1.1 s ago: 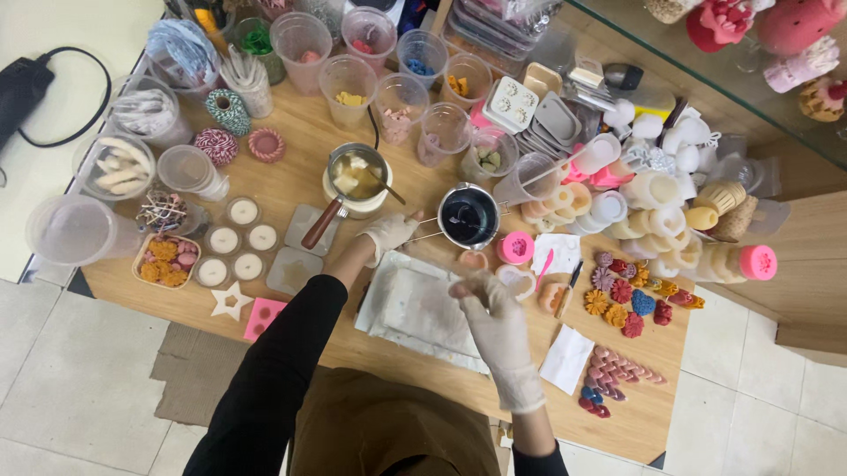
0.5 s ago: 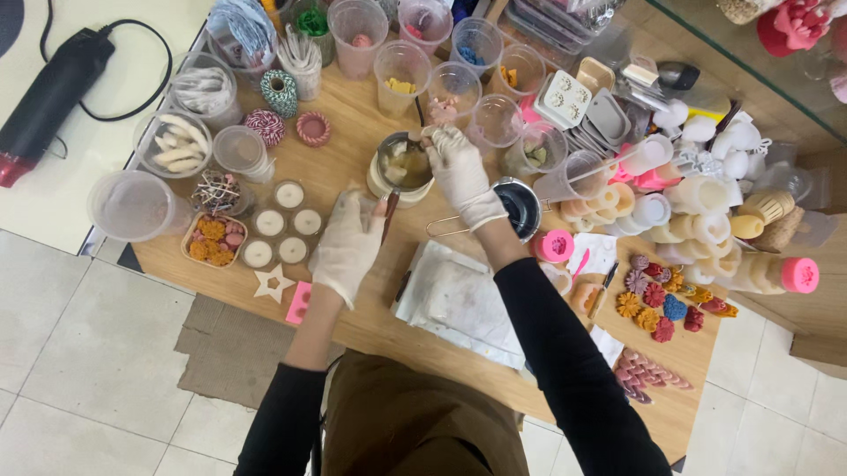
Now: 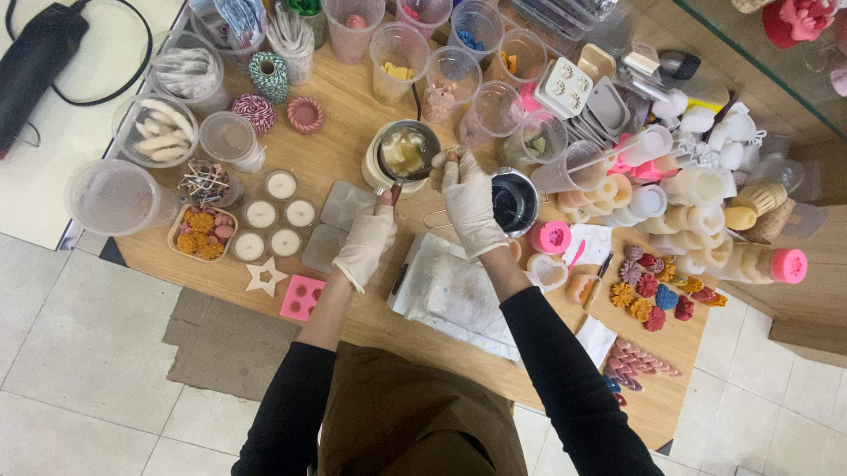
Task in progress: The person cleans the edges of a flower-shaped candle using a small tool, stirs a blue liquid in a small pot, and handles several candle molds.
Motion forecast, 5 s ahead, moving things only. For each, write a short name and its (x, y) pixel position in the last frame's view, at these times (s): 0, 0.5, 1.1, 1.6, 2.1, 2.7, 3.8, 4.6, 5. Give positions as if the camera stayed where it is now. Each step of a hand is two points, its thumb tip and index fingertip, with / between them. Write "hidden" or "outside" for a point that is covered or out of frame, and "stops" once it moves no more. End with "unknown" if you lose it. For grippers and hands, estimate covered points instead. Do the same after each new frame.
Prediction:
thin metal stirring spoon: (423, 164) (424, 141) (426, 148) (423, 150) (425, 151) (426, 157) stops
left hand: (386, 192)/(390, 222) (385, 190)/(393, 219) (387, 191)/(387, 223) (384, 190)/(390, 219) (386, 187)/(388, 219) (385, 187)/(389, 218) (377, 179)/(379, 209) (344, 191)/(327, 205) (352, 226)/(334, 242)
right hand: (444, 159)/(440, 156) (447, 138)/(440, 132) (455, 150)/(450, 142) (453, 159)/(443, 147) (452, 142)/(445, 136) (453, 149)/(446, 148) (448, 143)/(442, 141) (450, 159)/(443, 154) (449, 153)/(442, 146)

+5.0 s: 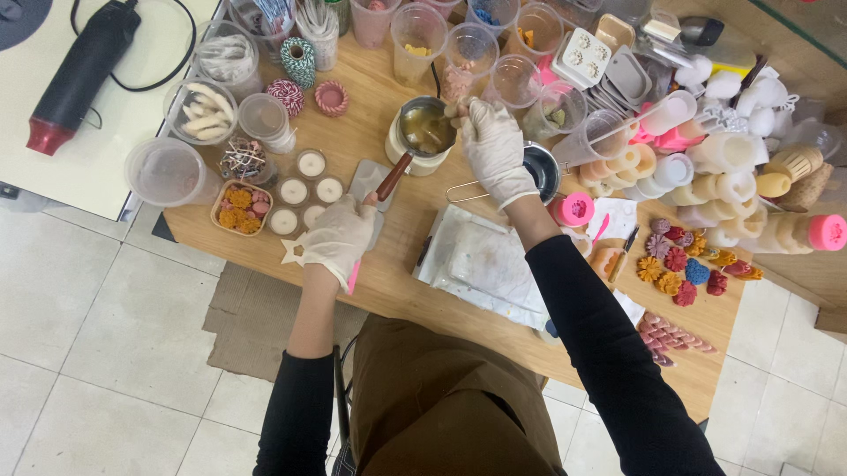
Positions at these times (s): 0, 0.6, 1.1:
thin metal stirring spoon: (442, 122) (456, 120) (491, 147)
left hand: (371, 195)/(355, 214) (377, 210)/(360, 226) (428, 246)/(392, 241)
right hand: (462, 120)/(455, 113) (468, 118)/(470, 108) (539, 276)/(525, 254)

